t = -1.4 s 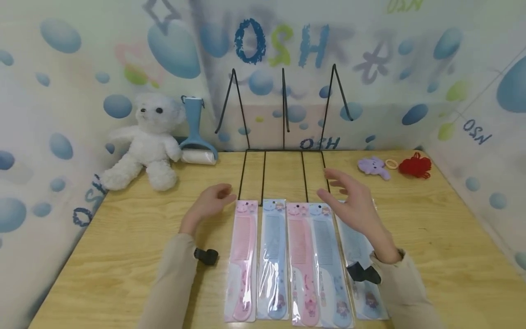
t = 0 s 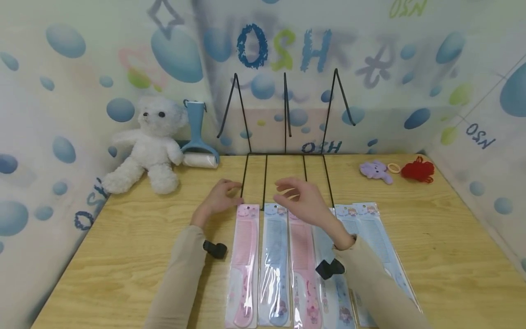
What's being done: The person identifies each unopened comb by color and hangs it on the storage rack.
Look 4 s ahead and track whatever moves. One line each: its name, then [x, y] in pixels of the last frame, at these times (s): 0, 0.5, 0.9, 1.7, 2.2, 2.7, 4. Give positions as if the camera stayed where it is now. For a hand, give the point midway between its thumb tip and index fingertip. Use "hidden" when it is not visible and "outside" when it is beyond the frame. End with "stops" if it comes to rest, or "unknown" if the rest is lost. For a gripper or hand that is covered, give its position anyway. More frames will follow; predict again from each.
right hand: [271, 191] [258, 201] [254, 201] [251, 207] [250, 210] [250, 214] [246, 206]

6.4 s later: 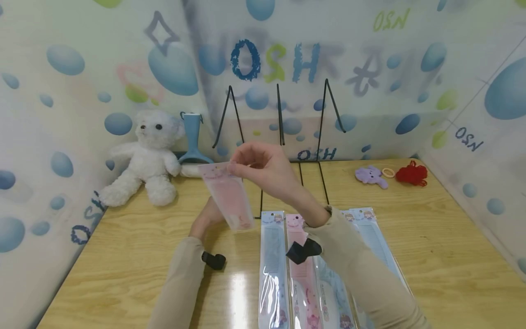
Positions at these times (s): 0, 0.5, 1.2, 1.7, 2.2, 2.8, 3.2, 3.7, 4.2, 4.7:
pink comb in clear packet: [229, 198] [224, 190] [229, 181] [231, 179] [231, 173] [233, 165] [232, 160] [231, 151] [220, 152] [236, 153]
right hand: [227, 166] [222, 154] [222, 144] [224, 140] [226, 133] [228, 125] [229, 121] [230, 115] [231, 116] [232, 130]

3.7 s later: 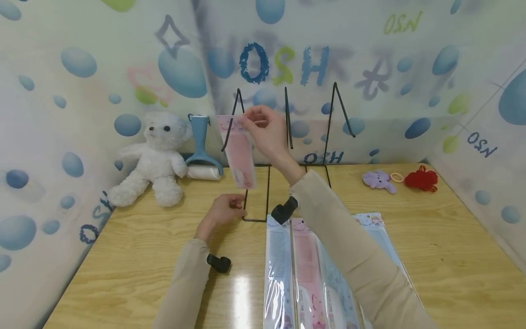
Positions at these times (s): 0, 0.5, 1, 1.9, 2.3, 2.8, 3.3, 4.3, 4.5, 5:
pink comb in clear packet: [238, 154] [227, 154] [243, 155] [241, 155] [235, 155] stops
right hand: [238, 117] [239, 118] [240, 133] [255, 188] [268, 197] [275, 203] [278, 206] [282, 212] [281, 216] [282, 219]

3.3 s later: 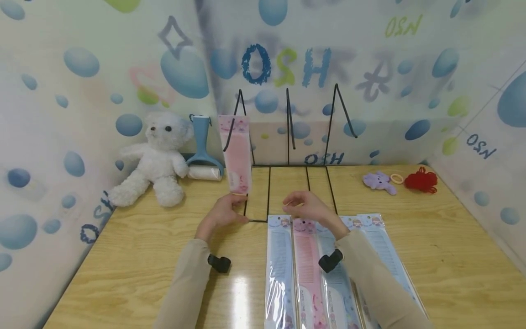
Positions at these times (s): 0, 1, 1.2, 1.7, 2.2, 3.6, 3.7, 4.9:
blue comb in clear packet: [280, 274] [280, 274] [280, 274] [280, 274] [278, 270] [264, 261] [262, 259] [245, 223]
right hand: [280, 206] [283, 212] [282, 216] [283, 220] [280, 212] [259, 196] [258, 195] [246, 180]

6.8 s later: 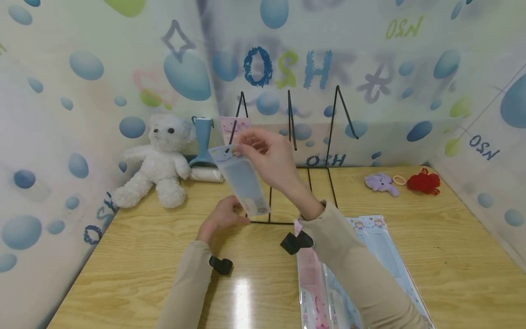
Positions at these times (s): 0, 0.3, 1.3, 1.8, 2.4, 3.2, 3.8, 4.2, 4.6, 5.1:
blue comb in clear packet: [242, 183] [243, 181] [238, 171] [240, 167] [241, 162] [244, 157] [238, 145] [235, 149] [239, 148] [239, 148]
right hand: [233, 145] [235, 142] [239, 132] [241, 125] [243, 118] [244, 111] [244, 111] [245, 113] [255, 145] [272, 185]

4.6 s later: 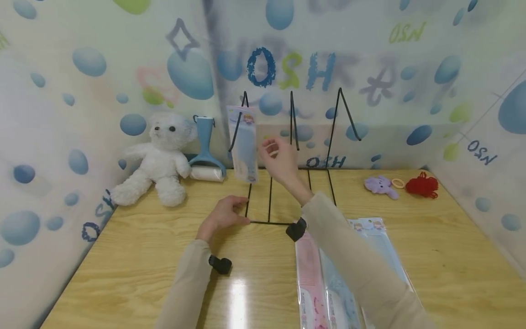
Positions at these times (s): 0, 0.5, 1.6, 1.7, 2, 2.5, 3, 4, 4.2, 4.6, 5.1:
blue comb in clear packet: [390, 258] [390, 258] [390, 258] [390, 258] [390, 258] [390, 258] [391, 270] [394, 268] [393, 264] [393, 262] [394, 259]
right hand: [257, 145] [274, 185] [364, 210] [364, 211] [368, 211] [372, 217] [374, 223] [379, 213] [381, 210] [384, 202] [394, 199]

